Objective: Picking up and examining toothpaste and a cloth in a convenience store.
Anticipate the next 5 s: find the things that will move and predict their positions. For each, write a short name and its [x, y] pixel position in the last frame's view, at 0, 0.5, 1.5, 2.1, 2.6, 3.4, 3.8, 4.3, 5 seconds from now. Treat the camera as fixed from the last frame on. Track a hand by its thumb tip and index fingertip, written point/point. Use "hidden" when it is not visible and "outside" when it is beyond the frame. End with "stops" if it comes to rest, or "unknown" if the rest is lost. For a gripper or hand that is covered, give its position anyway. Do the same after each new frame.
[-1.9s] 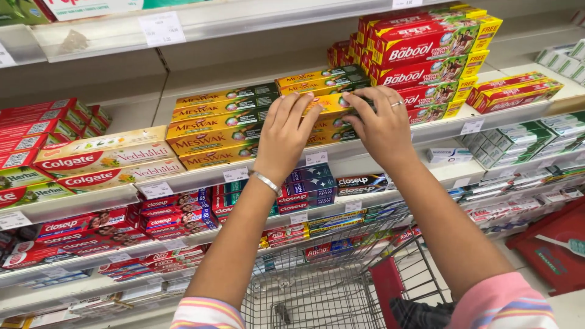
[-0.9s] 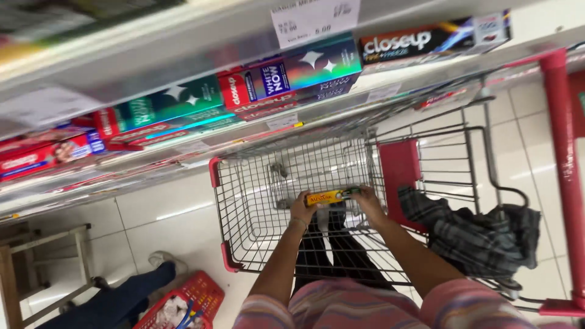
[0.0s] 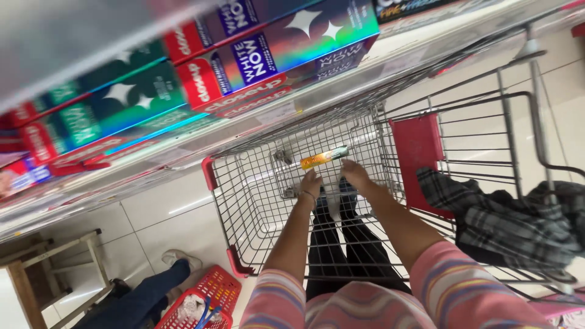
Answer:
yellow-green Meswak toothpaste box: hidden hidden [361, 84] [332, 198] [339, 185] [339, 182] [326, 184] stops
left hand: [323, 177]/[313, 168] [269, 164]/[255, 137] [233, 238]/[248, 247] [316, 214]/[298, 200] [329, 192]/[313, 183] [332, 199]/[317, 184] [332, 216]/[333, 218] [312, 177]/[312, 166] [319, 196]/[135, 113]
right hand: [340, 170]/[342, 158] [333, 157]/[330, 126] [398, 167]/outside [347, 204]/[352, 187] [345, 184]/[356, 168] [352, 187]/[361, 173] [355, 199]/[356, 195] [331, 178]/[328, 166] [470, 68]/outside

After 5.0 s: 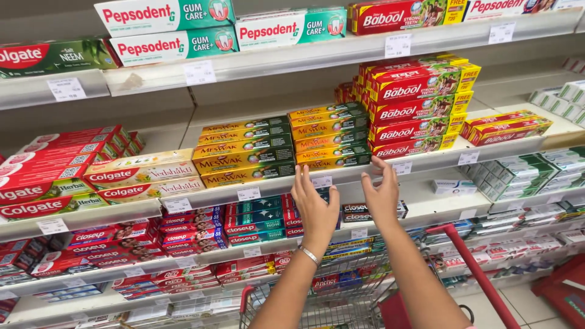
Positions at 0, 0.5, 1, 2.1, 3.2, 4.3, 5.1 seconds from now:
yellow-green Meswak toothpaste box: [334, 162] [334, 162] [334, 162] [331, 165] [345, 188] outside outside
left hand: [334, 189]/[306, 166] [334, 189]/[304, 168] [337, 189]/[305, 168] [346, 188]/[316, 165] [332, 203]/[303, 188] outside outside
right hand: [364, 175]/[373, 158] [362, 174]/[373, 156] [360, 173]/[372, 155] [365, 169]/[372, 158] [373, 203]/[384, 184] outside outside

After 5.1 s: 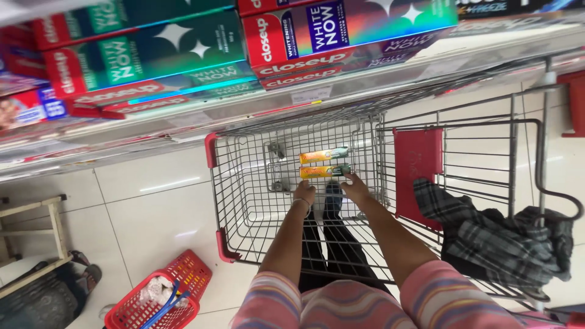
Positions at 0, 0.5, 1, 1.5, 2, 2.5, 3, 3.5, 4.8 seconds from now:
yellow-green Meswak toothpaste box: hidden hidden hidden hidden hidden [360, 198] [327, 175] [328, 156] [327, 160]
left hand: [312, 185]/[308, 179] [323, 148]/[324, 144] unknown
right hand: [341, 184]/[344, 174] [344, 147]/[343, 134] unknown

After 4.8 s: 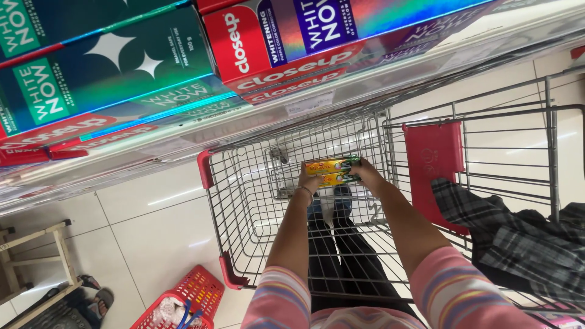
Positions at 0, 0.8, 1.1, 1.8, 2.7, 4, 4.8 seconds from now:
yellow-green Meswak toothpaste box: hidden hidden hidden hidden [342, 284] [334, 179] [322, 186]
left hand: [323, 180]/[310, 162] [320, 182]/[296, 167] [321, 185]/[311, 167] unknown
right hand: [351, 172]/[350, 163] [358, 176]/[368, 160] [350, 181]/[359, 163] unknown

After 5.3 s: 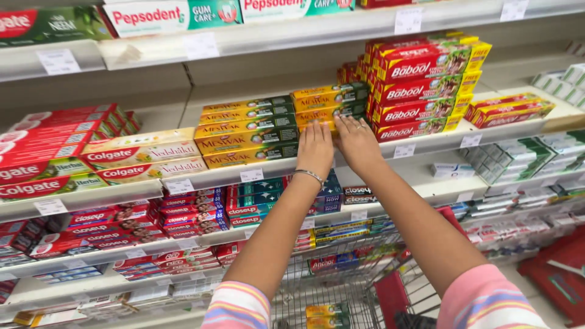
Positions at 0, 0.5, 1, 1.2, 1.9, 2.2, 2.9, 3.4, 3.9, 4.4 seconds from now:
yellow-green Meswak toothpaste box: [333, 133] [337, 142] [346, 254] [350, 317] outside outside outside outside hidden hidden
left hand: [326, 141]/[323, 122] [327, 148]/[328, 131] [342, 266]/[338, 246] [334, 309]/[327, 307] outside outside outside [337, 253]/[335, 245] [318, 92]/[319, 75] [312, 103]/[319, 83]
right hand: [337, 138]/[338, 117] [338, 154]/[340, 135] [356, 266]/[364, 238] [361, 317]/[362, 303] outside outside/[371, 325] outside/[363, 318] [342, 257]/[339, 242] [336, 96]/[327, 71] [329, 111]/[328, 86]

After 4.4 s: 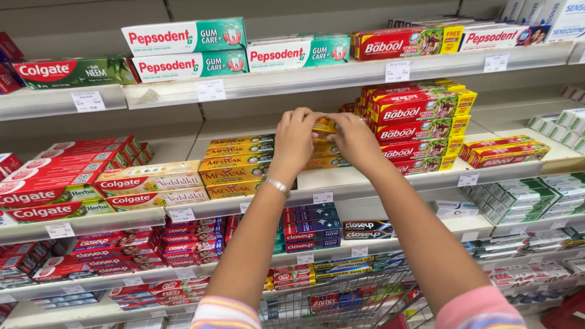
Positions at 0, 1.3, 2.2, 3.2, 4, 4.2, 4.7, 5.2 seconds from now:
yellow-green Meswak toothpaste box: [324, 125] outside outside outside stops
yellow-green Meswak toothpaste box: hidden hidden hidden [329, 135] [347, 170] [353, 222] outside outside
left hand: [314, 133]/[321, 115] outside outside [327, 146]/[323, 137] [338, 168]/[346, 160] [340, 224]/[352, 214] outside outside
right hand: [331, 140]/[329, 118] outside outside [340, 154]/[337, 134] [339, 184]/[358, 166] [355, 239]/[363, 214] outside outside

